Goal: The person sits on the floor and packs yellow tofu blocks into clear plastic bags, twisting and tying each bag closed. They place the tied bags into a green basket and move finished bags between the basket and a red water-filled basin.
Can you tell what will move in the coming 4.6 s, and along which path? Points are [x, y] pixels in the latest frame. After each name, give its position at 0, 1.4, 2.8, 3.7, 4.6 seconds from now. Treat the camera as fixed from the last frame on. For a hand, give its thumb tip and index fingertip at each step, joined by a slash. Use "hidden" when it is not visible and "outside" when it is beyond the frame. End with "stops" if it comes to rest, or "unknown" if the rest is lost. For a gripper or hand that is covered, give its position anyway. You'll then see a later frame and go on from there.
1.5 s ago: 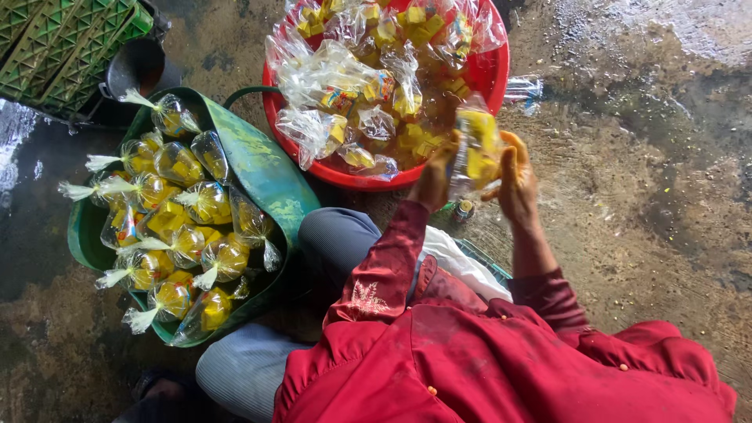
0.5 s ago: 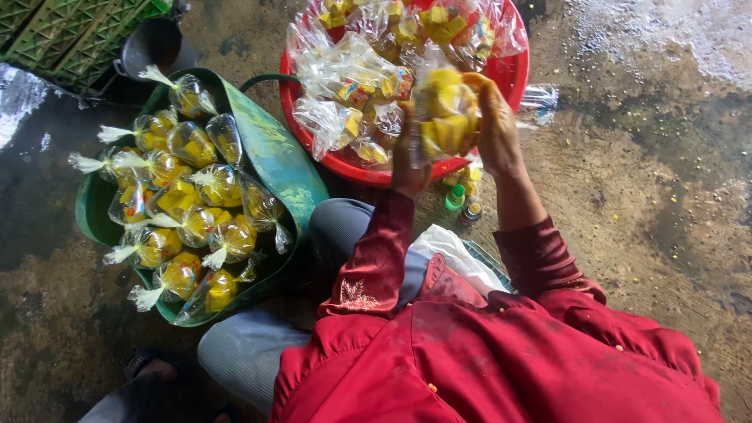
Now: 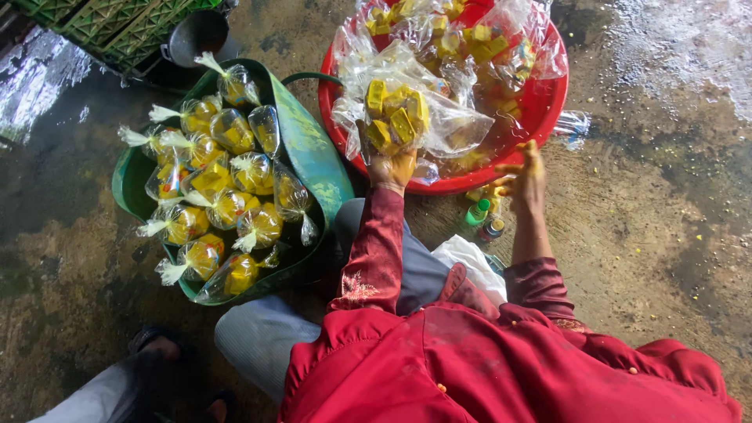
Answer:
clear bag of yellow tofu: [396, 118] [279, 231] [273, 217] [269, 219] [271, 206]
left hand: [358, 126]/[379, 104] [254, 227]/[242, 201] [233, 211]/[231, 193] [266, 183]/[264, 175] [266, 185]/[262, 183]
right hand: [536, 143]/[518, 144] [259, 204]/[269, 209] [254, 182]/[245, 187] [232, 210]/[191, 201] [283, 148]/[295, 156]

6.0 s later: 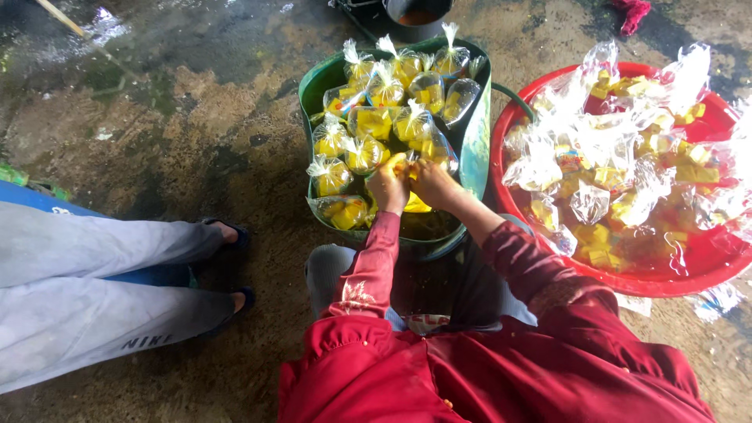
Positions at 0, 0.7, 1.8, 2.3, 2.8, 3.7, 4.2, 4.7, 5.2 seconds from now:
clear bag of yellow tofu: [414, 197] [409, 212] [416, 211] [426, 213] [435, 215] [416, 213] [416, 213] hidden hidden
left hand: [408, 164]/[401, 156] [411, 193]/[409, 180] [412, 192]/[406, 181] [419, 212]/[427, 207] [429, 214]/[427, 208] [410, 223]/[394, 197] [383, 189]/[390, 187] [420, 206]/[416, 187] [431, 186]/[428, 203]
right hand: [406, 184]/[407, 175] [415, 195]/[411, 188] [427, 221]/[431, 216] [429, 218]/[423, 215] [435, 212]/[433, 211] [445, 221]/[445, 213] [436, 181]/[437, 183] [413, 192]/[414, 183] [455, 176]/[455, 172]

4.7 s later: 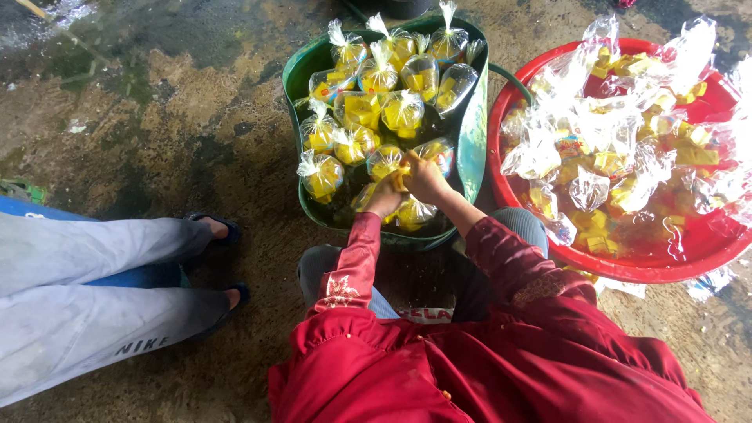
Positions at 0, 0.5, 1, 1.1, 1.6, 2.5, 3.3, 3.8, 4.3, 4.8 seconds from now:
bunch of tied tofu bags: [405, 182] [410, 195] [410, 158] [371, 133] [231, 216] [339, 261] [320, 260] hidden hidden hidden
clear bag of yellow tofu: hidden hidden hidden hidden hidden hidden hidden [606, 204] [603, 205] [579, 222]
left hand: [412, 190]/[408, 171] [423, 170]/[421, 186] [367, 110]/[377, 134] [301, 67]/[304, 92] [172, 174]/[180, 182] [317, 235]/[311, 230] [309, 233]/[307, 230] [325, 192]/[322, 187] [382, 219]/[382, 211] [382, 232]/[382, 226]
right hand: [405, 176]/[405, 167] [447, 159]/[447, 155] [488, 165]/[488, 166] [492, 168]/[496, 164] [486, 182]/[503, 164] [504, 199]/[514, 184] [473, 195]/[486, 188] [535, 161]/[532, 159] [601, 196]/[603, 191] [552, 228]/[579, 224]

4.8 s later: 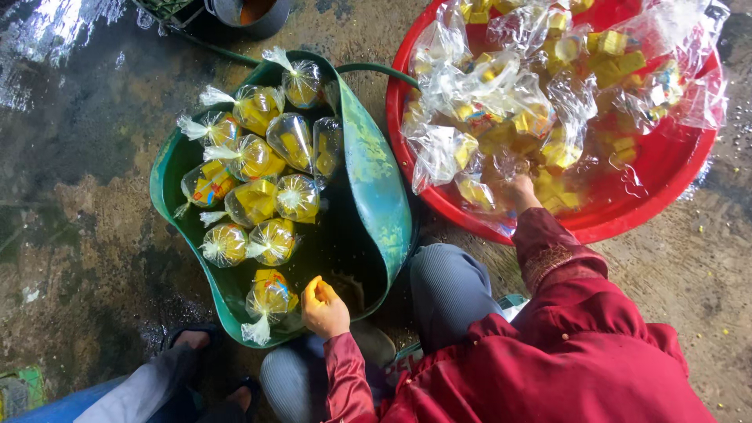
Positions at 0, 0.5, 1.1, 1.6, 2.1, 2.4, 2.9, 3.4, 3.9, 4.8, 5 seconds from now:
clear bag of yellow tofu: [510, 170] [545, 188] [563, 175] [582, 215] [591, 263] [592, 264] [609, 269] [643, 287] [684, 311] [565, 191] [374, 209]
left hand: [322, 284]/[319, 277] [326, 274]/[324, 269] [327, 259]/[324, 253] [527, 246]/[544, 247] [595, 246]/[578, 203] [597, 273]/[582, 218] [537, 224]/[595, 222] [591, 229]/[651, 241] [675, 276]/[648, 246] [353, 147]/[362, 134] [289, 149]/[301, 152]
right hand: [490, 184]/[515, 166] [548, 192]/[559, 164] [592, 136]/[587, 140] [647, 146]/[636, 142] outside outside [731, 321]/outside [693, 307]/[723, 301] [737, 311]/[690, 262] [593, 137]/[561, 122] [446, 137]/[400, 149]

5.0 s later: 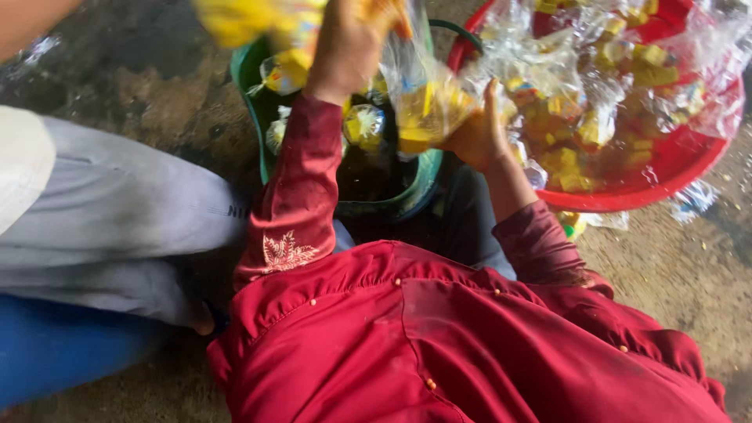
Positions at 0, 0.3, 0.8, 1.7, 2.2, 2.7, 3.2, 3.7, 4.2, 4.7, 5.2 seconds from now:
clear bag of yellow tofu: [429, 108] [376, 149] [383, 181] [369, 160] [364, 161] [384, 169] [383, 164] [372, 107] stops
clear bag of yellow tofu: hidden hidden hidden hidden hidden hidden hidden [445, 65] [405, 137] [370, 151] [375, 164]
left hand: [400, 7]/[405, 17] [386, 129]/[406, 120] [374, 191]/[371, 190] [340, 133]/[343, 130] [365, 150]/[320, 121] [384, 137]/[379, 121] [383, 140]/[381, 137] [440, 71]/[441, 59] [381, 73]/[390, 56] [360, 115]/[354, 114] [372, 148]/[366, 150]
right hand: [496, 87]/[453, 93] [418, 106]/[413, 108] [385, 181]/[378, 180] [371, 130]/[366, 127] [337, 137]/[337, 131] [374, 147]/[341, 136] [407, 117]/[420, 135] [439, 119]/[435, 120] [428, 82]/[415, 69] [366, 134]/[371, 129] [370, 154]/[374, 151]

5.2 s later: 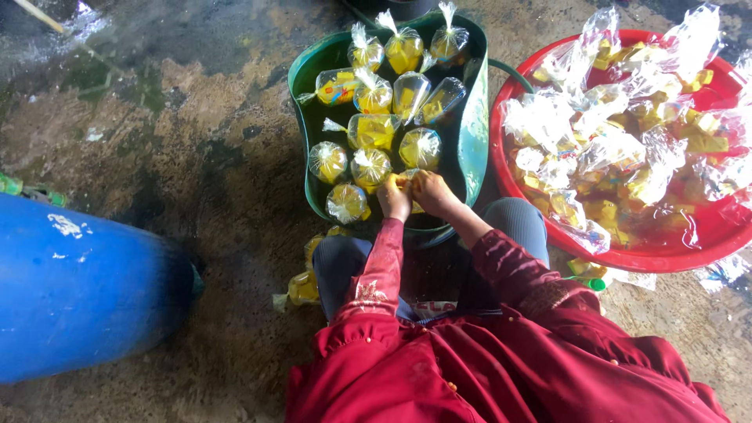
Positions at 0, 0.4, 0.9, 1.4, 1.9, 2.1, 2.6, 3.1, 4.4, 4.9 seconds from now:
clear bag of yellow tofu: [411, 192] [406, 177] [411, 176] [426, 189] [415, 202] [420, 202] [432, 203] [416, 210] [388, 201] [388, 201]
clear bag of yellow tofu: hidden hidden hidden hidden hidden hidden hidden hidden [610, 202] [570, 231]
left hand: [411, 176]/[405, 177] [412, 179]/[410, 173] [419, 161]/[416, 154] [421, 163]/[423, 156] [404, 185]/[405, 175] [412, 187]/[410, 177] [425, 197]/[428, 193] [412, 196]/[418, 185] [382, 227]/[366, 212] [378, 232]/[368, 220]
right hand: [408, 182]/[413, 179] [410, 187]/[407, 179] [420, 165]/[420, 165] [432, 169]/[431, 162] [417, 202]/[421, 202] [431, 186]/[430, 209] [416, 194]/[415, 196] [418, 196]/[416, 207] [650, 159]/[642, 160] [581, 226]/[601, 223]

